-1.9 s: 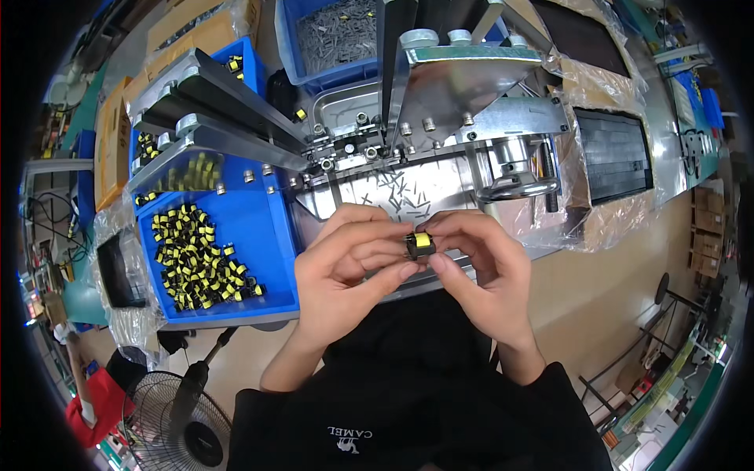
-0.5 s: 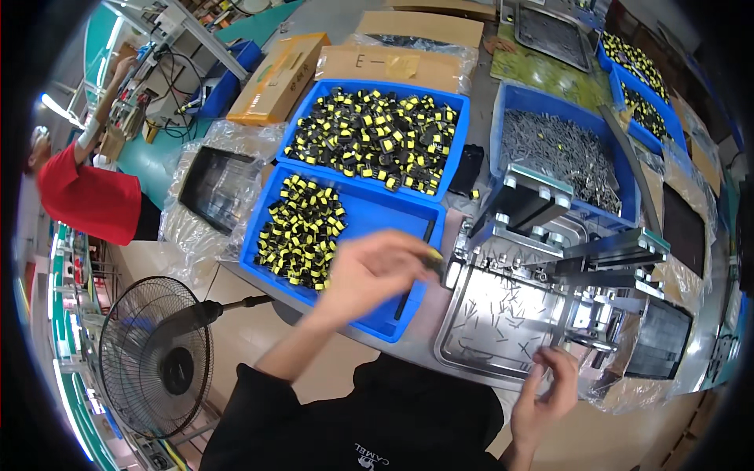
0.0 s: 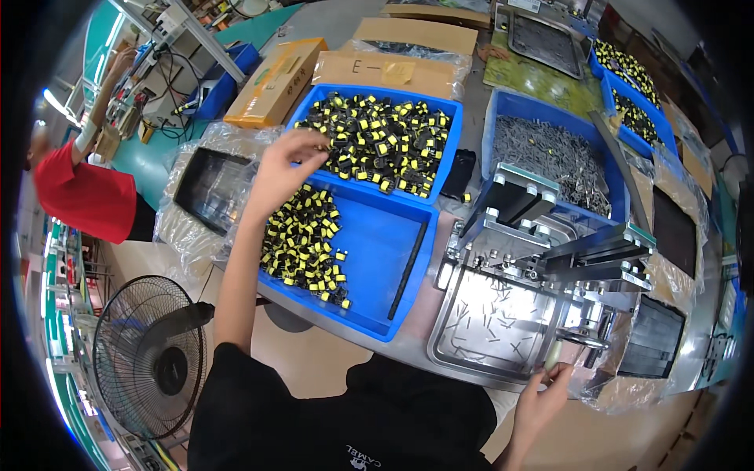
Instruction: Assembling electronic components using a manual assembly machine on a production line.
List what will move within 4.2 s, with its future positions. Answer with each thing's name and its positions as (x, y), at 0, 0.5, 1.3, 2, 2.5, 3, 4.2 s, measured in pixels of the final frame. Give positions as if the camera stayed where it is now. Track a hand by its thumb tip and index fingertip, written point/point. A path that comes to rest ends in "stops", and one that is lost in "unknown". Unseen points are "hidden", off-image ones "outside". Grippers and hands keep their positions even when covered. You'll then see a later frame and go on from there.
small black and yellow transformer: hidden hidden hidden hidden hidden (323, 231) (508, 336)
left hand: (322, 152)/(323, 130) (291, 215)/(293, 200) (280, 200)/(281, 189) (281, 227)/(285, 206) (269, 235)/(273, 218) (317, 242)/(320, 213) (496, 347)/(518, 321)

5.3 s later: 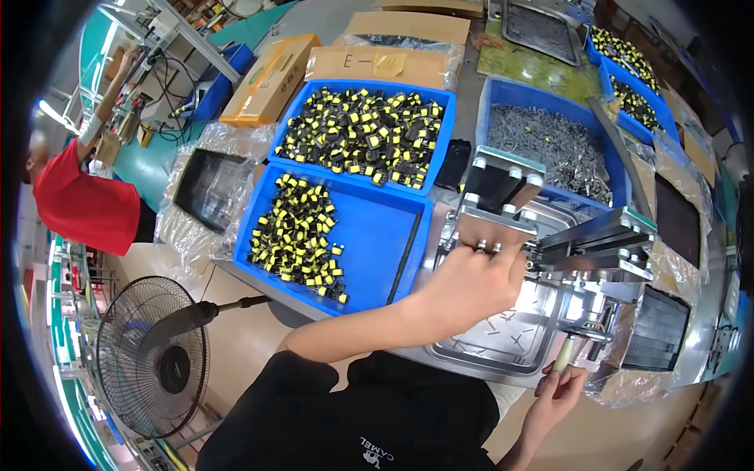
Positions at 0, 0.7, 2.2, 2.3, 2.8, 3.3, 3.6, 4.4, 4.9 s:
left hand: (486, 276)/(503, 255) (486, 275)/(498, 255) (494, 268)/(506, 255) (493, 270)/(506, 256) (479, 295)/(522, 273) unknown
right hand: (557, 371)/(560, 380) (548, 370)/(551, 378) (542, 369)/(549, 380) (542, 371)/(550, 381) (565, 369)/(570, 373) (574, 342)/(589, 333) (574, 343)/(584, 337) stops

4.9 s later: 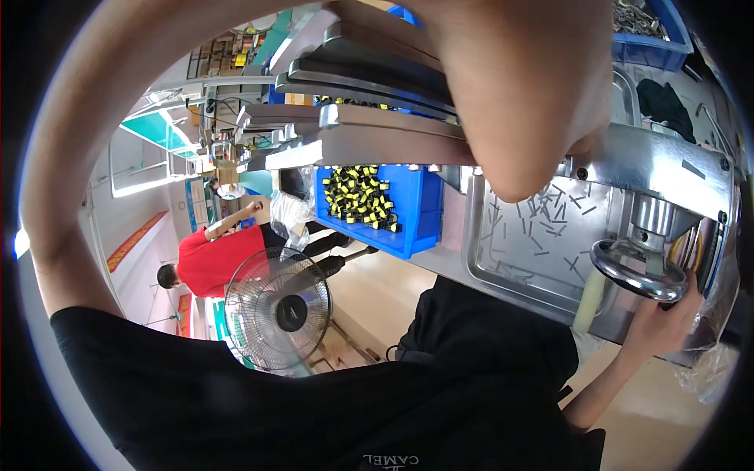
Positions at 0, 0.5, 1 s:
metal tweezers with wrapped grip: (695, 253) (690, 261) (694, 297)
left hand: (385, 193)/(417, 148) (428, 149)/(474, 127) (391, 157)/(432, 130)
right hand: (667, 281)/(690, 267) (674, 288)/(689, 284) (678, 318)/(695, 312)

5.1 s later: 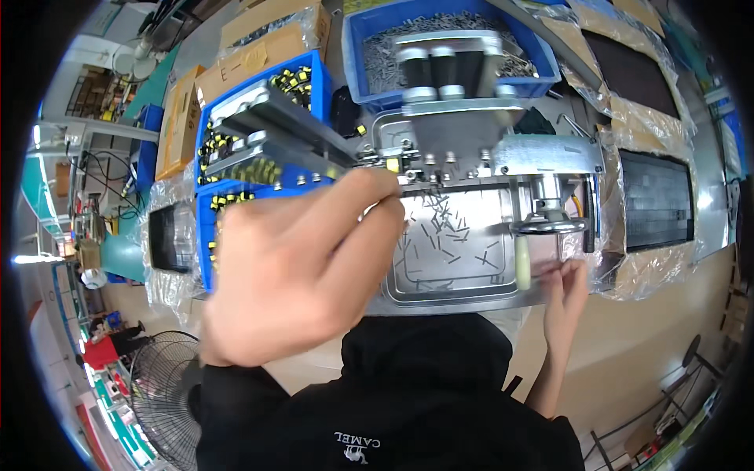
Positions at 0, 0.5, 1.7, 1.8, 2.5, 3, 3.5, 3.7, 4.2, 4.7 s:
left hand: (368, 225)/(380, 207) (387, 193)/(394, 171) (384, 200)/(392, 178) (388, 198)/(395, 175) (390, 195)/(397, 174) (381, 194)/(392, 170) stops
right hand: (554, 271)/(561, 268) (524, 294)/(541, 303) (557, 284)/(561, 299) (538, 289)/(542, 304) (566, 280)/(568, 296) (541, 288)/(546, 300) (560, 290)/(563, 304) (545, 279)/(553, 293) (529, 291)/(536, 298) (540, 277)/(545, 285)

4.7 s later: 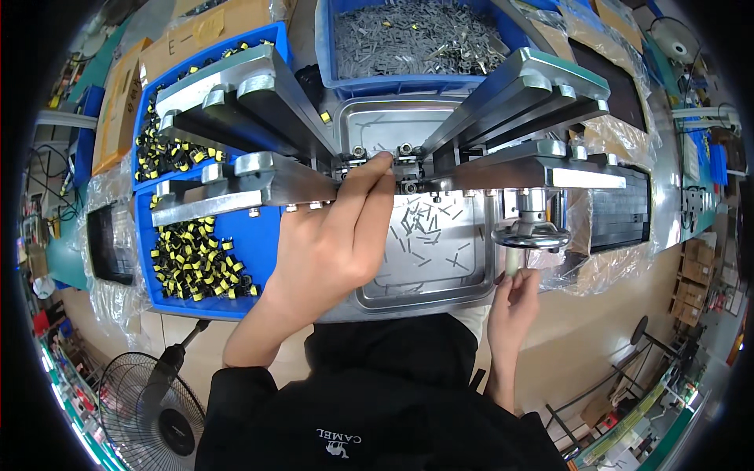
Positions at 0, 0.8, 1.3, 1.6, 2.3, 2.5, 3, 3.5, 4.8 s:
small black and yellow transformer: hidden (371, 165) (451, 294) (444, 310) (439, 339) (426, 333) (410, 298) (353, 269) hidden
left hand: (361, 201)/(375, 176) (358, 206)/(375, 171) (430, 314)/(447, 283) (423, 324)/(448, 286) (423, 356)/(441, 312) (411, 355)/(427, 311) (396, 317)/(403, 285) (354, 289)/(355, 261) (184, 212)/(176, 199)
right hand: (510, 277)/(515, 285) (486, 283)/(498, 289) (444, 316)/(459, 269) (459, 319)/(457, 284) (447, 346)/(459, 329) (450, 345)/(471, 322) (421, 314)/(436, 274) (498, 307)/(506, 290) (525, 291)/(531, 278)

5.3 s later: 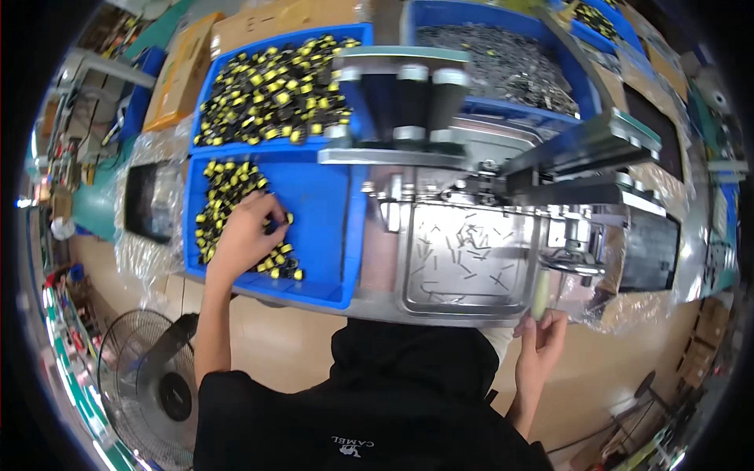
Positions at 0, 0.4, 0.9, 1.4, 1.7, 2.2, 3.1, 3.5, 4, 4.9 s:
small black and yellow transformer: (271, 224) (326, 275) (411, 292) (470, 185) hidden hidden hidden hidden hidden hidden
left hand: (283, 229)/(278, 219) (328, 279)/(328, 258) (410, 286)/(407, 279) (443, 208)/(457, 197) (438, 203)/(458, 187) (432, 208)/(452, 188) (427, 215)/(447, 189) (436, 217)/(452, 191) (437, 211)/(454, 187) (431, 192)/(444, 189)
right hand: (529, 318)/(539, 324) (532, 319)/(544, 331) (538, 321)/(547, 332) (533, 320)/(543, 332) (531, 320)/(539, 330) (540, 313)/(544, 323) (541, 318)/(546, 326) (565, 312)/(567, 321) (563, 304)/(566, 312) (539, 304)/(545, 310)

